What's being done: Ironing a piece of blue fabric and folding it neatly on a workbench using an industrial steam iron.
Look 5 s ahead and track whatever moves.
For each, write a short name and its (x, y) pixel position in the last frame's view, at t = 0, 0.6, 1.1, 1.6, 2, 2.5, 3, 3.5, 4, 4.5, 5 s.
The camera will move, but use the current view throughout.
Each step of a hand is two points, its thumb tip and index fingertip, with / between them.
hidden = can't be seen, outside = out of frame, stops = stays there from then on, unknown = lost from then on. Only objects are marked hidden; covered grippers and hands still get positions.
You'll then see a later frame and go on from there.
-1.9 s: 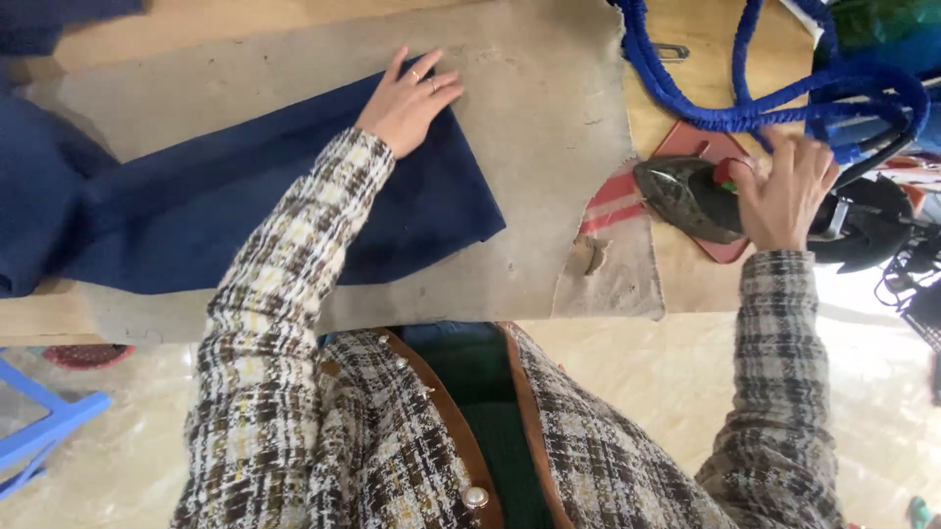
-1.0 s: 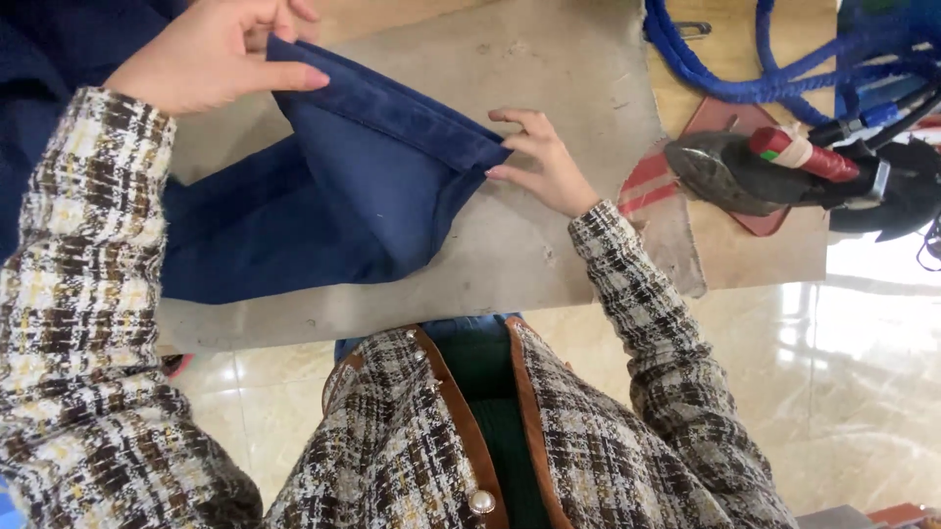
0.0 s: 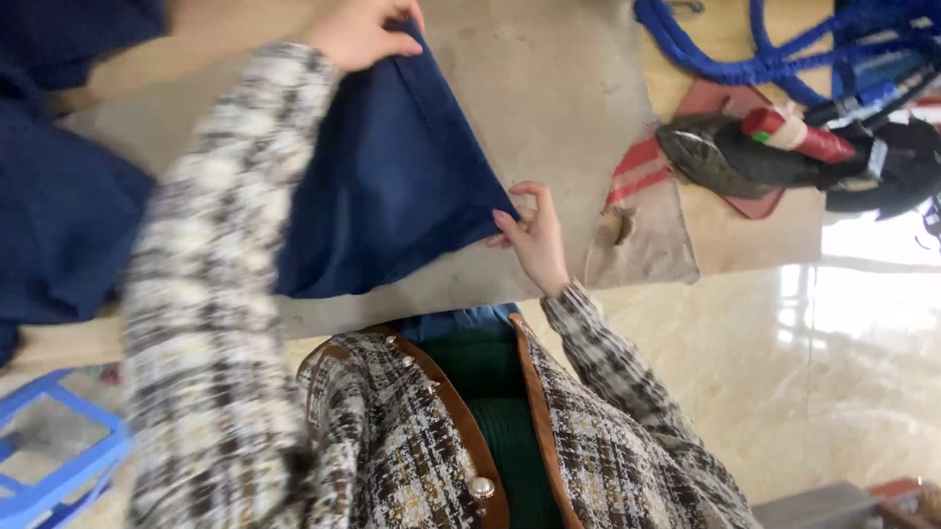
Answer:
navy blue trousers: (309, 220) (244, 215) (252, 214) (241, 220) (230, 224) (226, 224) (226, 226) (225, 231) (223, 225) (217, 222) (231, 229)
steam iron with red handle: (757, 154) (757, 154) (747, 148) (635, 187) (527, 172) (516, 163) (490, 109) (531, 189) (491, 80) (574, 198) (746, 157)
left hand: (413, 47)/(417, 41) (454, 66)/(439, 36) (450, 99)/(449, 69) (449, 63)/(430, 52) (451, 55)/(438, 56) (450, 59)/(437, 58) (446, 54)/(432, 55) (444, 57)/(431, 57) (436, 38)/(427, 45) (426, 35)/(419, 43) (336, 131)/(299, 113)
right hand: (494, 213)/(512, 197) (493, 251)/(497, 199) (720, 146)/(776, 86) (635, 181)/(659, 156) (511, 176)/(542, 146) (506, 178)/(529, 149) (487, 125)/(518, 100) (529, 228)/(551, 191) (479, 88)/(513, 63) (566, 235)/(580, 198) (737, 150)/(763, 134)

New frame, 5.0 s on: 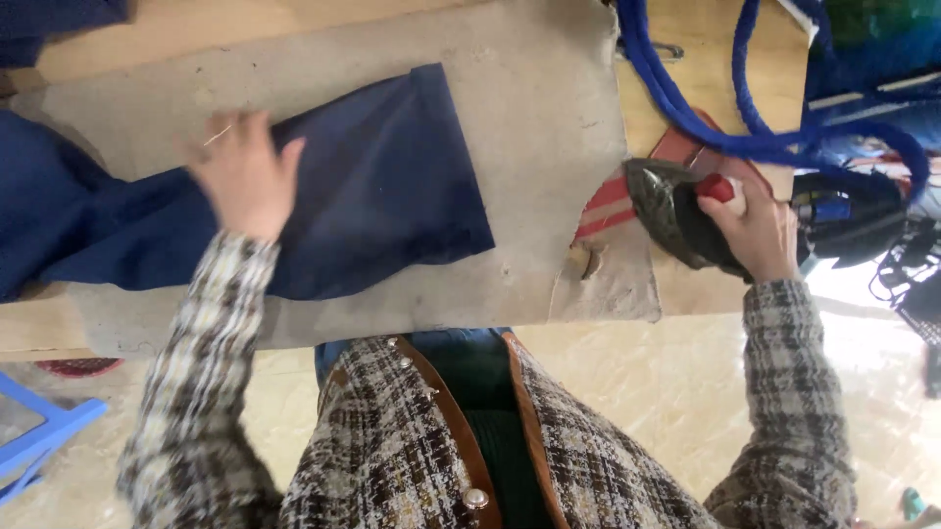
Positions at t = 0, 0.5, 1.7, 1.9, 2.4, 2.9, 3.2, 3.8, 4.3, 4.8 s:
navy blue trousers: (184, 228) (229, 202) (196, 205) stops
steam iron with red handle: (703, 217) (518, 184) (594, 245) (658, 220) (725, 205) stops
wooden pressing block: hidden hidden hidden hidden hidden outside outside (436, 141) (436, 143) (521, 150)
left hand: (304, 139)/(265, 117) (203, 123)/(194, 140) (370, 194)/(360, 142) (466, 264)/(466, 203) (489, 281)/(491, 219) (488, 285)/(483, 241) (479, 277)/(485, 237) (438, 298)/(446, 267) (416, 314)/(421, 294) (443, 298)/(449, 277)
right hand: (703, 199)/(729, 185) (511, 190)/(542, 154) (588, 263)/(599, 224) (658, 224)/(672, 199) (682, 72)/(712, 28) outside outside (434, 175)/(447, 121) (432, 165)/(446, 112) (508, 147)/(545, 96)

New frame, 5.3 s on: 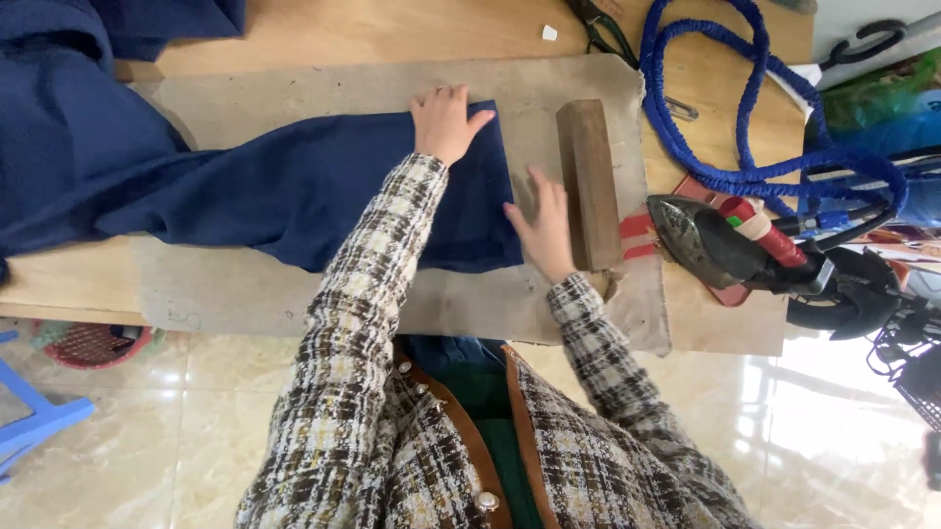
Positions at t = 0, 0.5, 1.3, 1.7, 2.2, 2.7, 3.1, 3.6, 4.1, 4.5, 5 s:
navy blue trousers: (257, 188) (235, 196) (100, 212) (222, 220) (275, 198) (300, 189) (300, 189) (295, 195) (282, 197) (276, 200) (270, 204)
steam iron with red handle: (732, 245) (732, 245) (732, 245) (732, 245) (732, 245) (732, 245) (732, 245) (732, 234) (579, 245) (554, 182) (542, 183)
wooden pressing block: (590, 184) (590, 184) (590, 184) (590, 184) (590, 184) (603, 167) (613, 111) (606, 119) stops
left hand: (486, 111)/(460, 104) (413, 124)/(414, 126) (204, 192)/(211, 175) (465, 114)/(466, 107) (395, 135)/(376, 127) (491, 209)/(514, 171) (493, 212)/(511, 176) (489, 134)/(477, 120) (489, 131)/(482, 125) (485, 127)/(482, 124) (484, 124)/(482, 124)
right hand: (511, 203)/(532, 167) (497, 215)/(499, 213) (438, 240)/(446, 230) (508, 251)/(524, 242) (482, 276)/(491, 235) (565, 229)/(595, 190) (611, 150)/(649, 114) (723, 232)/(732, 205) (565, 236)/(590, 217) (544, 162)/(571, 158) (534, 160)/(558, 157)

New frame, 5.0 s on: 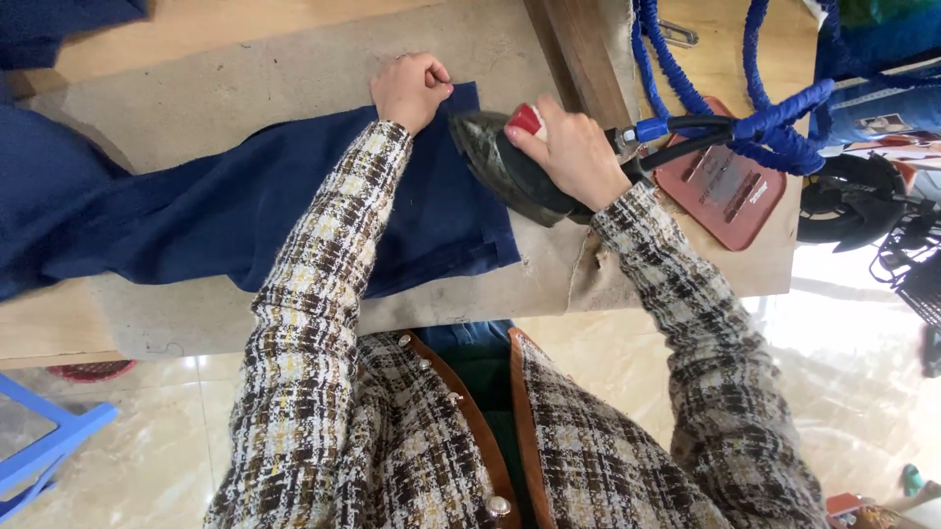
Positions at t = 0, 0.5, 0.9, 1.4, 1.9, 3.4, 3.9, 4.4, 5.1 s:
navy blue trousers: (228, 209) (233, 202) (233, 202) (233, 202) (233, 202) (233, 202) (233, 202) (233, 202) (212, 172)
steam iron with red handle: (522, 165) (529, 184) (563, 235) (532, 149) (539, 200) (754, 189) stops
wooden pressing block: (582, 62) (582, 62) (582, 62) (582, 62) (582, 62) (559, 68) (469, 127) (551, 133) (468, 509)
left hand: (451, 84)/(448, 85) (429, 77)/(429, 82) (465, 134)/(448, 143) (451, 140)/(435, 124) (416, 108)/(418, 102) (457, 201)/(468, 166) (449, 171)/(437, 162) (503, 264)/(516, 249) (312, 207)/(302, 199)
right hand: (510, 131)/(538, 121) (514, 168)/(533, 148) (553, 223)/(577, 200) (523, 111)/(551, 110) (519, 186)/(533, 172) (538, 105)/(563, 46) (473, 169)/(494, 114) (549, 143)/(583, 95) (445, 128)/(434, 73)

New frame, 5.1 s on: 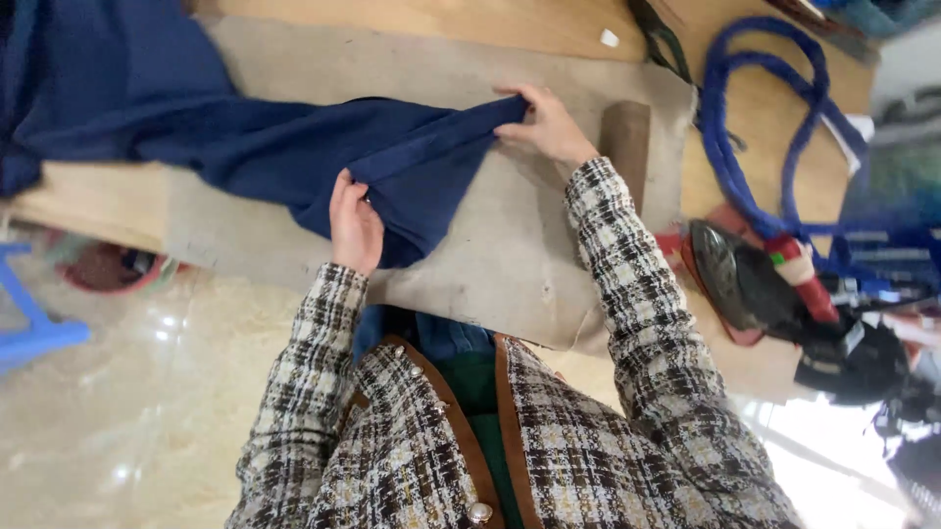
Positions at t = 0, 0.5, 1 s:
navy blue trousers: (279, 150) (318, 111) (315, 90)
left hand: (368, 182)/(362, 173) (389, 163)/(391, 148) (353, 155)/(362, 141)
right hand: (498, 134)/(498, 86) (562, 151)/(568, 142) (549, 129)/(560, 122)

